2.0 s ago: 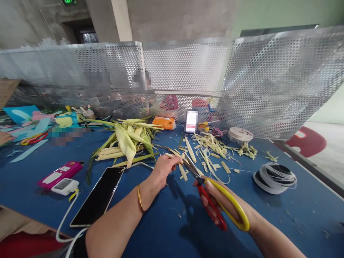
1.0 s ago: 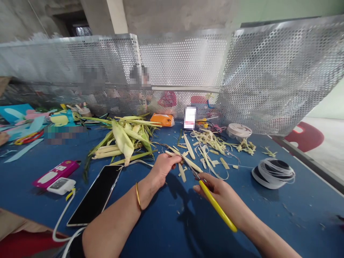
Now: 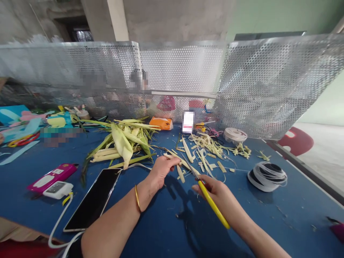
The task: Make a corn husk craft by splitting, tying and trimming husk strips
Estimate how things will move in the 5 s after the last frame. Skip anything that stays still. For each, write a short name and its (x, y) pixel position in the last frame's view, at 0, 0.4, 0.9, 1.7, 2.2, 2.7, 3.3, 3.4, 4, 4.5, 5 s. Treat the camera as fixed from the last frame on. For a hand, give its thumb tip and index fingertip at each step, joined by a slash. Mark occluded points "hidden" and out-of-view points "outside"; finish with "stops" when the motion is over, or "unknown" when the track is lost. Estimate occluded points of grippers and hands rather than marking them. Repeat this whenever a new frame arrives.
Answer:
red and yellow handled scissors: (204, 188) (211, 174) (214, 172) (211, 185) (212, 185) (214, 181) (208, 188) (208, 187) (209, 186) (210, 185) (214, 179)
small tied corn husk craft: (175, 158) (180, 160) (184, 161) (179, 153) (180, 154) (178, 153) (172, 148) (173, 149) (176, 150) (176, 150) (193, 171)
left hand: (181, 160)/(181, 163) (185, 160)/(186, 158) (191, 164)/(188, 160) (183, 155)/(180, 151) (184, 156)/(180, 152) (182, 155)/(178, 152) (174, 150)/(170, 147) (176, 151)/(172, 148) (179, 153)/(175, 150) (177, 151)/(173, 148) (190, 170)/(193, 168)
right hand: (193, 186)/(197, 189) (200, 176)/(203, 169) (207, 171)/(205, 165) (207, 178)/(198, 181) (206, 178)/(197, 185) (209, 177)/(200, 177) (201, 188)/(196, 182) (201, 187)/(197, 181) (198, 184)/(198, 184) (199, 183)/(201, 183) (201, 180)/(203, 168)

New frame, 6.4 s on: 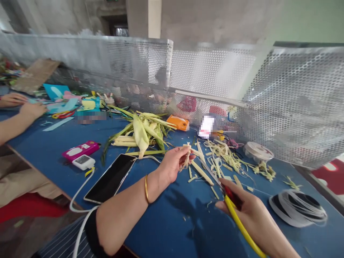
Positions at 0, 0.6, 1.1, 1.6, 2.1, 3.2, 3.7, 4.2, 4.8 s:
red and yellow handled scissors: (227, 199) (223, 194) (225, 195) (225, 195) (230, 194) (211, 200) (232, 218) stops
small tied corn husk craft: (190, 153) (193, 157) (194, 156) (193, 156) (193, 155) (202, 159) (216, 177) (215, 183) (220, 191)
left hand: (190, 148)/(191, 152) (197, 152)/(195, 157) (197, 152)/(196, 156) (195, 152)/(196, 156) (196, 151)/(194, 154) (205, 164)/(198, 158) (209, 178)/(217, 170) (216, 178)/(215, 183) (228, 193)/(220, 201)
right hand: (215, 199)/(218, 181) (214, 196)/(218, 181) (217, 196)/(218, 180) (215, 197)/(217, 182) (219, 192)/(223, 183) (218, 204)/(213, 189) (226, 181)/(219, 186) (221, 184)/(217, 185) (221, 185)/(218, 189)

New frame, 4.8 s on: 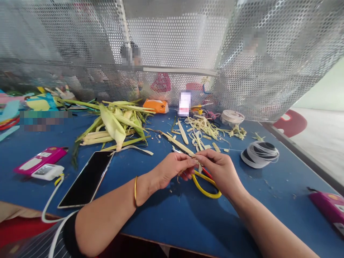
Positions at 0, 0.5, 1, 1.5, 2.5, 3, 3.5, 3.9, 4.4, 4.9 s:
small tied corn husk craft: (196, 161) (194, 164) (188, 149) (189, 151) (191, 151) (191, 154) (190, 153) stops
left hand: (201, 160)/(196, 170) (204, 169)/(198, 173) (190, 149)/(193, 149) (196, 153)/(194, 154) (192, 150)/(192, 157) (193, 150)/(192, 161) (193, 151)/(190, 159) (194, 154)/(191, 161) (189, 145)/(186, 156) (190, 150)/(186, 156)
right hand: (196, 156)/(194, 160) (196, 158)/(195, 164) (194, 156)/(191, 157) (189, 160)/(190, 170) (191, 158)/(192, 169) (191, 159)/(191, 169) (190, 160)/(190, 170) (189, 161)/(188, 170) (189, 161)/(188, 169) (189, 161)/(190, 167)

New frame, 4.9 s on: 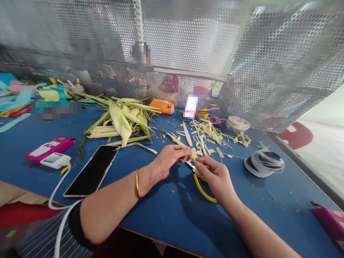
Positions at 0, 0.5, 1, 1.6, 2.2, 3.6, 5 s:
left hand: (197, 151)/(191, 157) (191, 142)/(192, 151) (200, 156)/(196, 156) (198, 152)/(194, 154) (196, 151)/(191, 154) (201, 158)/(192, 158) (202, 160)/(193, 159)
right hand: (194, 162)/(194, 169) (194, 161)/(195, 168) (194, 160)/(193, 166) (203, 154)/(199, 162) (199, 157)/(197, 163) (197, 161)/(200, 167) (194, 162)/(195, 168)

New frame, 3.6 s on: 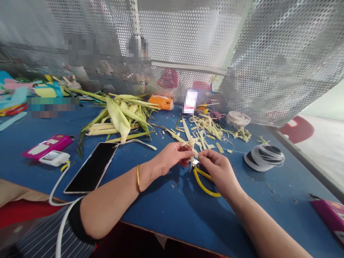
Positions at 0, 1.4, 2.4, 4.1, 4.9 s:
red and yellow handled scissors: (202, 177) (202, 177) (202, 177) (202, 177) (199, 168)
left hand: (200, 154)/(191, 154) (201, 155)/(192, 155) (199, 153)/(193, 155) (194, 154)/(195, 154) (167, 133)/(170, 132)
right hand: (196, 156)/(199, 162) (193, 158)/(194, 163) (190, 158)/(196, 167) (251, 111)/(254, 117) (210, 174)/(200, 157)

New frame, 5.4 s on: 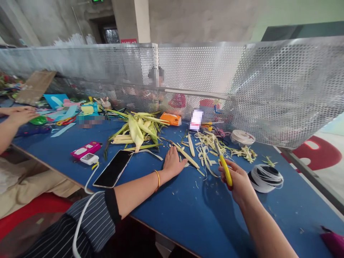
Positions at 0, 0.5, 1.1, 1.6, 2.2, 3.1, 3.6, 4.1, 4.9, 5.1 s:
red and yellow handled scissors: (225, 166) (211, 172) (209, 169) (209, 169) (209, 169) (209, 169) (209, 169) (209, 169) (210, 170) (213, 166)
long pale corn husk leaf: (188, 158) (189, 151) (186, 153) (181, 146) (182, 145) (190, 145) (192, 143) (181, 149) (185, 151) (184, 150)
left hand: (186, 159)/(177, 147) (187, 151)/(188, 155) (183, 149)/(187, 150) (189, 153)/(188, 159) (189, 153)/(187, 157) (191, 155)/(187, 152) (192, 160)/(188, 157) (187, 154)/(190, 153) (183, 150)/(182, 156) (182, 149)/(183, 153)
right hand: (217, 165)/(221, 161) (219, 176)/(218, 167) (198, 158)/(197, 164) (189, 161)/(192, 171) (188, 160)/(191, 165) (186, 159)/(188, 164) (188, 160)/(191, 167) (197, 159)/(198, 162) (220, 178)/(216, 170) (216, 170)/(214, 163)

